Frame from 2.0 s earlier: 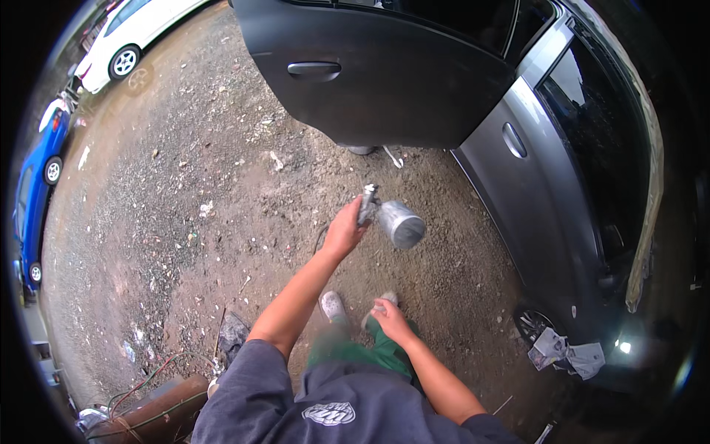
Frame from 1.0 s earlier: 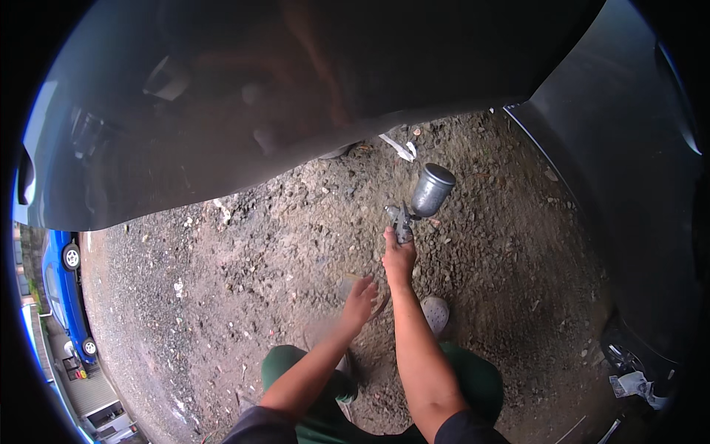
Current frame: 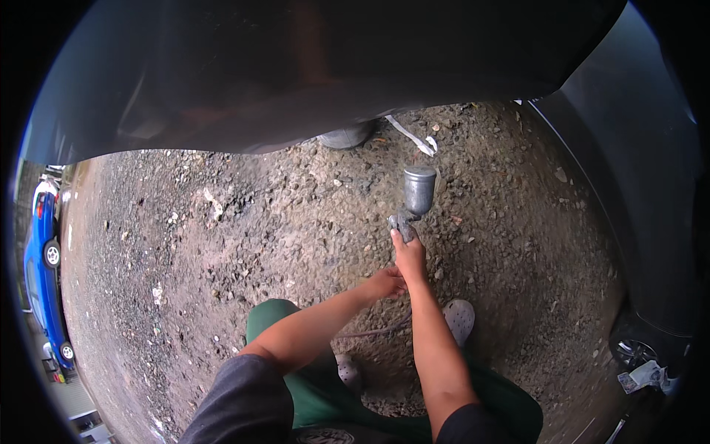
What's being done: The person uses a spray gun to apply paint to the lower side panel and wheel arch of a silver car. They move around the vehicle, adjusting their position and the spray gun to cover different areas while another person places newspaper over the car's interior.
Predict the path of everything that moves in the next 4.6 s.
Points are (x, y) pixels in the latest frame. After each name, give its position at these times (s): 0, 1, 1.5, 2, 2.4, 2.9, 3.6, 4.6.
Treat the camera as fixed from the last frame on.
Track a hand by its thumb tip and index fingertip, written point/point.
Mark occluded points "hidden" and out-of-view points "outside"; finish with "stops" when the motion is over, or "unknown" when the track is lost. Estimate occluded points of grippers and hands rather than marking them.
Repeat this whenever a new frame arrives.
metal paint spray gun with cup: (412, 210) (416, 211) (447, 198) (442, 170) (434, 163) (460, 174) (434, 175) (442, 180)
left hand: (406, 280)/(410, 279) (408, 278)/(413, 278) (415, 271)/(419, 272) (399, 261)/(407, 256) (397, 252)/(405, 246) (406, 261)/(414, 259) (390, 262)/(398, 252) (394, 259)/(405, 247)
right hand: (394, 232)/(399, 228) (398, 230)/(404, 230) (428, 221)/(417, 223) (410, 208)/(415, 194) (402, 203)/(408, 190) (421, 209)/(435, 193) (409, 213)/(407, 203) (421, 215)/(418, 202)

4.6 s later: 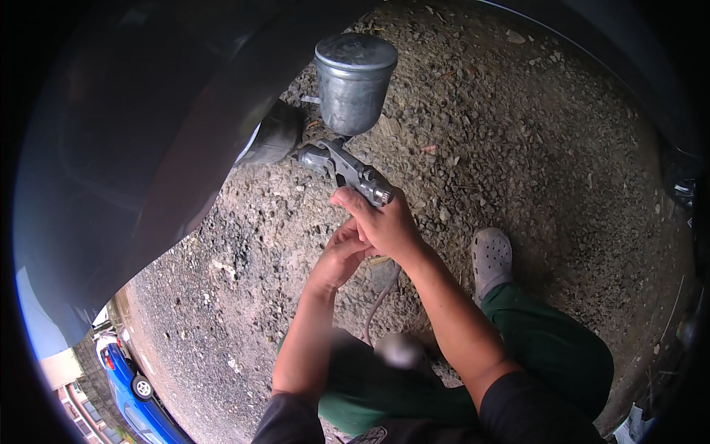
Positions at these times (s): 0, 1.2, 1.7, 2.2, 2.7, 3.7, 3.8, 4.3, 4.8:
metal paint spray gun with cup: (343, 140) (365, 128) (326, 177) (295, 224) (267, 254) (285, 267) (294, 239) (268, 213) (282, 203)
left hand: (366, 241)/(375, 220) (380, 228)/(389, 219) (390, 273)/(397, 267) (396, 310)/(396, 310) (383, 311)/(389, 305) (400, 304)/(400, 293) (406, 297)/(407, 286) (341, 281)/(341, 283) (345, 279)/(341, 286)
right hand: (339, 194)/(338, 178) (354, 185)/(348, 182) (331, 225)/(336, 220) (303, 250)/(308, 242) (281, 277)/(284, 258) (314, 301)/(300, 274) (317, 287)/(310, 261) (279, 273)/(282, 247) (290, 262)/(292, 237)

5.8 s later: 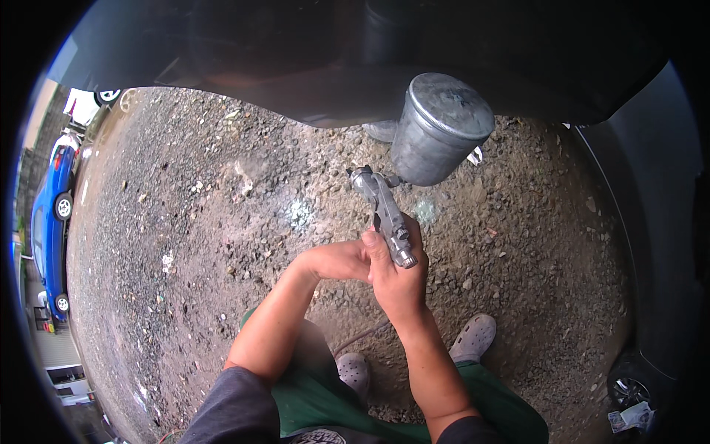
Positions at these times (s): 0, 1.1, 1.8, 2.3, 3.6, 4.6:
metal paint spray gun with cup: (398, 180) (399, 184) (432, 187) (437, 185) (497, 185) (539, 185)
left hand: (384, 277)/(390, 272) (382, 277)/(384, 276) (401, 283)/(395, 281) (405, 274)/(407, 275) (425, 276)/(428, 268) (423, 274)/(426, 266)
right hand: (366, 236)/(380, 215) (366, 246)/(379, 228) (395, 239)/(405, 225) (408, 236)/(410, 229) (467, 219)/(457, 218) (516, 204)/(502, 204)

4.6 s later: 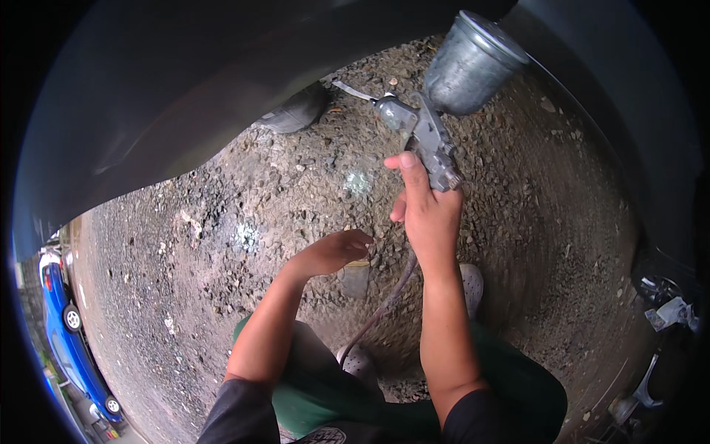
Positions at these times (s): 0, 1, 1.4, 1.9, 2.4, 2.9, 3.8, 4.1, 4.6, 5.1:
metal paint spray gun with cup: (435, 115) (403, 131) (402, 130) (360, 139) (435, 132) (330, 236) outside outside (143, 403) (107, 264)
left hand: (367, 254)/(371, 243) (359, 249)/(359, 253) (367, 248)/(349, 251) (352, 255)/(348, 248) (346, 259)/(364, 242) (330, 378)/(323, 354) unknown
right hand: (408, 153)/(397, 158) (380, 175)/(387, 166) (378, 176)/(386, 167) (348, 202)/(357, 193) (398, 174)/(401, 162) (309, 333)/(325, 273) outside outside outside/(164, 420) (120, 326)/(133, 307)

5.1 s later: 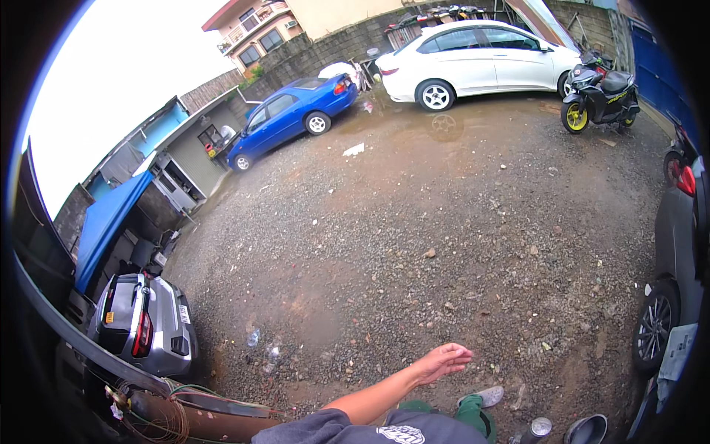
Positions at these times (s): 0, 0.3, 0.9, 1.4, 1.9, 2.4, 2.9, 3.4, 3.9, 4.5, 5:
metal paint spray gun with cup: (534, 433) (577, 398) (633, 318) (657, 328) (640, 377) (647, 383) (628, 373) (577, 335) (516, 309) (463, 291) (432, 272)
left hand: (459, 349)/(468, 351) (448, 317)/(453, 332) (527, 210)/(514, 225) (635, 250)/(627, 256) (642, 325)/(637, 327) (653, 343)/(648, 343) (652, 360)/(648, 361) (625, 364)/(621, 367) (641, 359)/(649, 370) (626, 310)/(615, 311) (592, 216)/(584, 208)
right hand: outside (551, 407)/(559, 405) (620, 307)/(626, 316) (650, 314)/(652, 324) (642, 358)/(638, 367) (647, 367)/(646, 379) (632, 350)/(624, 362) (583, 308)/(575, 316) (525, 290)/(521, 292) (478, 280)/(470, 283) (445, 274)/(444, 273)

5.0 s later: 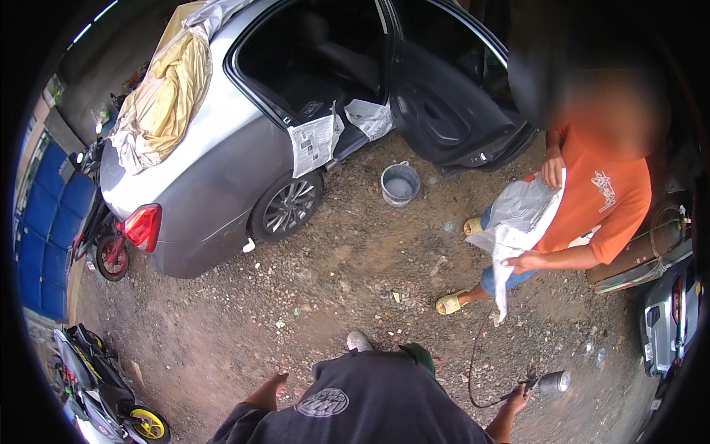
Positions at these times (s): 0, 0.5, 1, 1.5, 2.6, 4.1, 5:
metal paint spray gun with cup: (538, 384) (539, 395) (538, 393) (524, 391) (506, 385) (509, 384) (600, 304)
left hand: (290, 371)/(288, 386) (357, 355)/(352, 357) (348, 399)/(351, 394) (360, 377)/(356, 378) (351, 401)/(350, 396) (364, 407)/(357, 401) (451, 264)/(447, 266)
right hand: (525, 383)/(523, 386) (523, 399)/(526, 398) (520, 405)/(525, 403) (505, 404)/(511, 401) (491, 402)/(497, 398) (493, 399)/(499, 395) (589, 306)/(588, 306)

